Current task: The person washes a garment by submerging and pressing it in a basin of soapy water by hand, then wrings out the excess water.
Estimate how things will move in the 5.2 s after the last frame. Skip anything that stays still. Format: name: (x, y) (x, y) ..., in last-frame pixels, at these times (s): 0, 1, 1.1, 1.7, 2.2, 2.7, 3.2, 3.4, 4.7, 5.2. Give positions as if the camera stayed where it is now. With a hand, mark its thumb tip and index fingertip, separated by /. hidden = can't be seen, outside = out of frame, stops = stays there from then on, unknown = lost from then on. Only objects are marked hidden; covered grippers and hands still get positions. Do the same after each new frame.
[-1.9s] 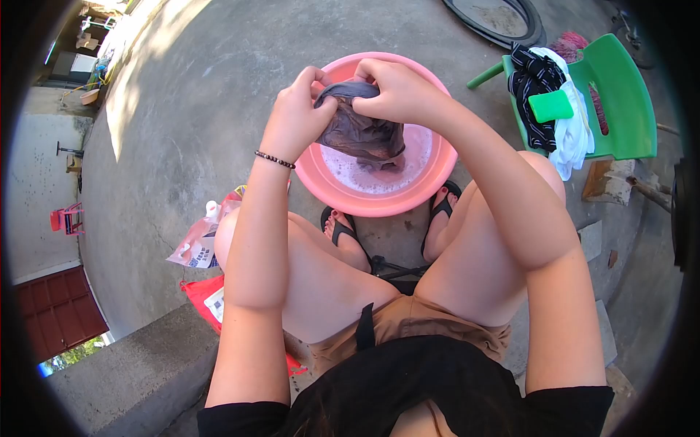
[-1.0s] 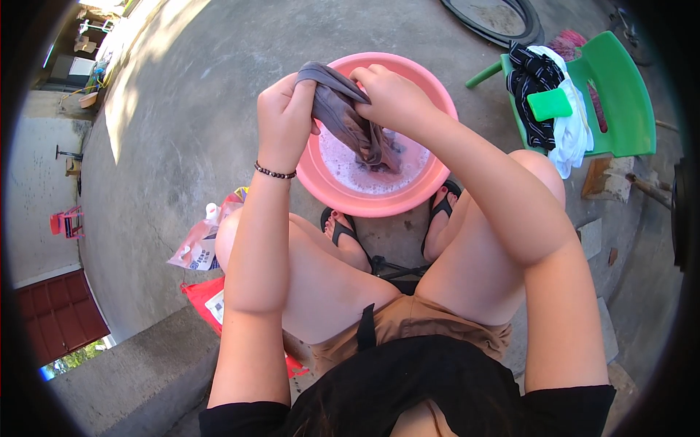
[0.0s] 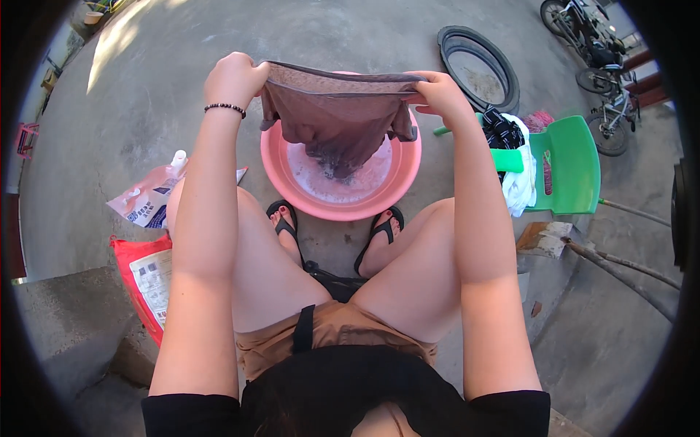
gray-purple garment: (339, 115) (342, 95) (341, 92) (343, 159) (341, 171) (343, 154) (341, 152) (341, 143) (341, 151) (338, 157)
left hand: (261, 66)/(255, 88) (257, 23)/(273, 9) (253, 18)/(269, 3) (286, 131)/(290, 139) (289, 150)/(290, 158) (291, 162)/(294, 167) (296, 126)/(302, 120) (295, 116)/(305, 109) (314, 146)/(309, 150) (358, 121)/(356, 121)
right hand: (417, 84)/(402, 78) (459, 38)/(445, 25) (464, 34)/(451, 20) (407, 140)/(393, 143) (406, 147)/(401, 150) (400, 172)/(397, 177) (401, 129)/(396, 129) (407, 114)/(398, 109) (386, 142)/(385, 121) (358, 109)/(365, 107)

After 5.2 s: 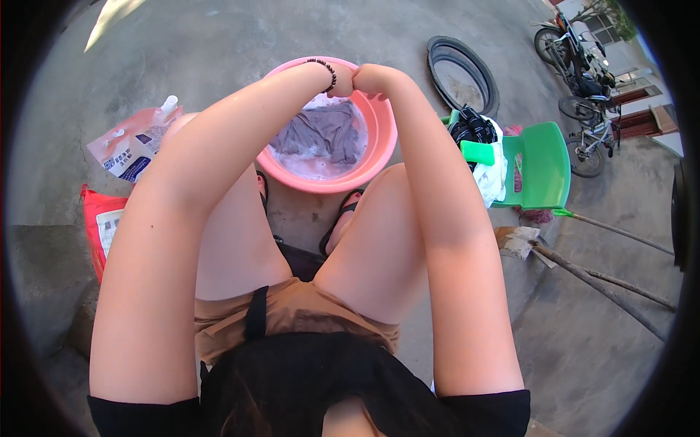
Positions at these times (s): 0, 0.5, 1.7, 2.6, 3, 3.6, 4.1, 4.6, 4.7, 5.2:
gray-purple garment: (318, 133) (318, 133) (316, 140) (314, 150) (316, 148) (314, 144) (325, 108) (325, 118) stops
left hand: (343, 93)/(340, 96) (313, 62)/(302, 62) (302, 161)/(312, 139) (297, 172)/(306, 152) (293, 161)/(313, 138) (295, 122)/(301, 110) (316, 100)/(324, 109) (325, 108)/(334, 115) (317, 99)/(323, 106) (315, 133)/(316, 109)
right hand: (345, 83)/(351, 86) (392, 76)/(390, 71) (334, 169)/(325, 142) (333, 178)/(325, 155) (333, 169)/(327, 148) (343, 127)/(343, 121) (302, 112)/(310, 109) (331, 98)/(340, 108) (347, 102)/(352, 110) (330, 140)/(329, 116)

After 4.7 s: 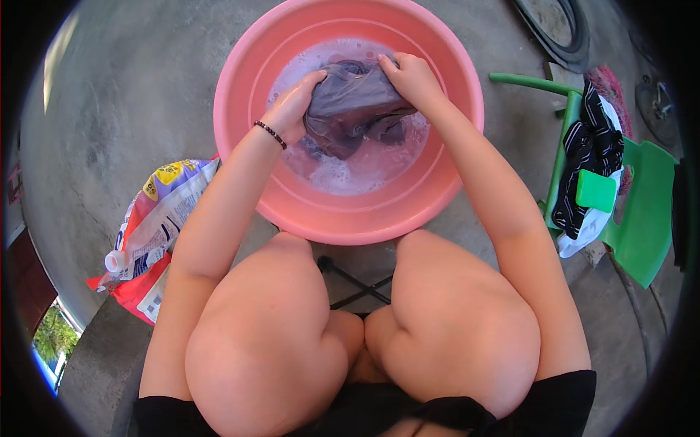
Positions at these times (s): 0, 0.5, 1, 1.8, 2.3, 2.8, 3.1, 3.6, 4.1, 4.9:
gray-purple garment: (353, 105) (345, 90) (349, 102) (344, 102) (354, 106) (356, 96) (339, 102) (364, 135) (351, 109) (347, 129)
left hand: (324, 72)/(340, 77) (338, 115)/(329, 75) (331, 142)/(339, 114) (310, 87)/(333, 85) (318, 83)/(347, 83) (323, 74)/(363, 95) (301, 64)/(324, 58) (346, 125)/(360, 110) (319, 98)/(323, 99) (326, 114)/(309, 126)
right hand: (381, 58)/(392, 66) (365, 120)/(355, 81) (384, 114)/(366, 93) (375, 63)/(361, 62) (396, 59)/(359, 72) (370, 64)/(366, 69) (365, 57)/(348, 76) (357, 82)/(333, 89) (368, 82)/(362, 95) (384, 119)/(381, 114)

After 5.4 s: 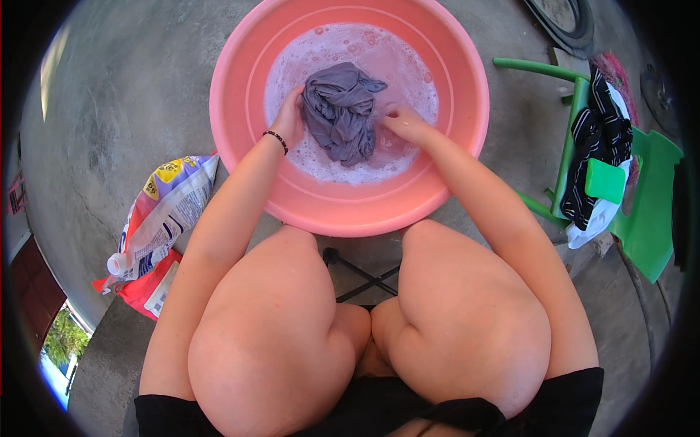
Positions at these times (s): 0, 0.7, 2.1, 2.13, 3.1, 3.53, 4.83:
left hand: (306, 84)/(323, 91) (302, 85)/(316, 88) (306, 86)/(316, 89) (306, 86)/(316, 88) (311, 84)/(321, 85) (308, 85)/(317, 87) (339, 120)/(341, 112)
right hand: (382, 122)/(386, 123) (375, 145)/(382, 143) (388, 134)/(398, 129) (385, 139)/(394, 134) (393, 119)/(396, 121) (387, 126)/(394, 123) (369, 115)/(374, 104)

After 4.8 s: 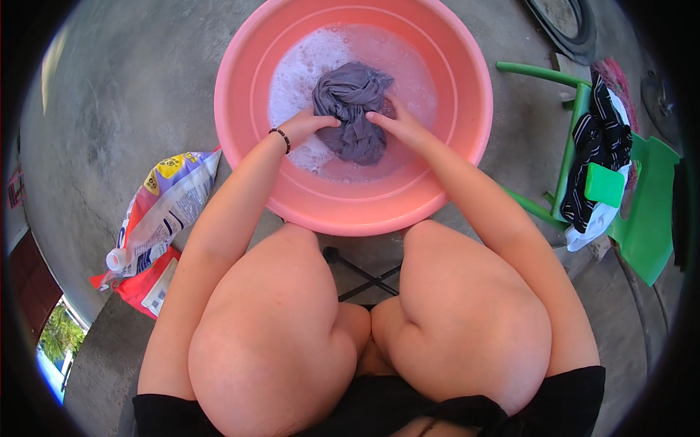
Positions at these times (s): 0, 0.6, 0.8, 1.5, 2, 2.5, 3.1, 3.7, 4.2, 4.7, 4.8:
gray-purple garment: (352, 109) (345, 106) (345, 101) (346, 112) (335, 110) (364, 103) (361, 86) (349, 105) stops
left hand: (341, 120)/(343, 112) (313, 102)/(319, 98) (315, 98)/(312, 98) (314, 100)/(314, 116) (335, 110)/(346, 125) (332, 99)/(351, 108) (270, 76)/(269, 83) (338, 106)/(328, 79) (347, 133)/(344, 101) (344, 136)/(344, 103) (343, 136)/(347, 107)
right hand: (371, 116)/(376, 105) (409, 79)/(407, 73) (413, 72)/(409, 56) (357, 125)/(367, 114) (341, 162)/(298, 141) (423, 98)/(329, 53) (458, 76)/(443, 57) (374, 109)/(364, 78) (373, 134)/(362, 105) (372, 141)/(365, 109) (372, 143)/(367, 111)

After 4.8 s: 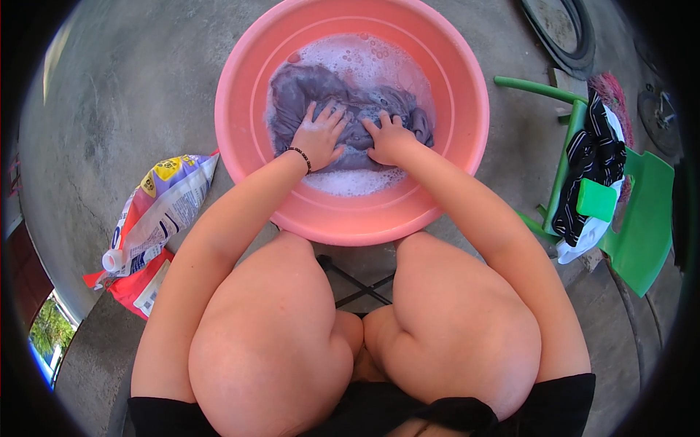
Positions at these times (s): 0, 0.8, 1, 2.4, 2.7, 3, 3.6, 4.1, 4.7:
gray-purple garment: (352, 118) (344, 116) (354, 125) (350, 140) (354, 116) (354, 119) (347, 113) (343, 117) (352, 113)
left hand: (344, 146)/(349, 117) (288, 85)/(283, 86) (327, 104)/(334, 115) (341, 150)/(326, 151) (345, 129)/(346, 117) (337, 129)/(331, 127) (335, 132)/(345, 127) (328, 133)/(335, 118) (331, 120)/(334, 101)
right hand: (371, 153)/(369, 121) (395, 107)/(388, 99) (388, 125)/(378, 126) (381, 171)/(378, 165) (391, 113)/(388, 101) (394, 126)/(393, 118) (411, 107)/(410, 107) (373, 121)/(373, 126) (417, 130)/(431, 115)

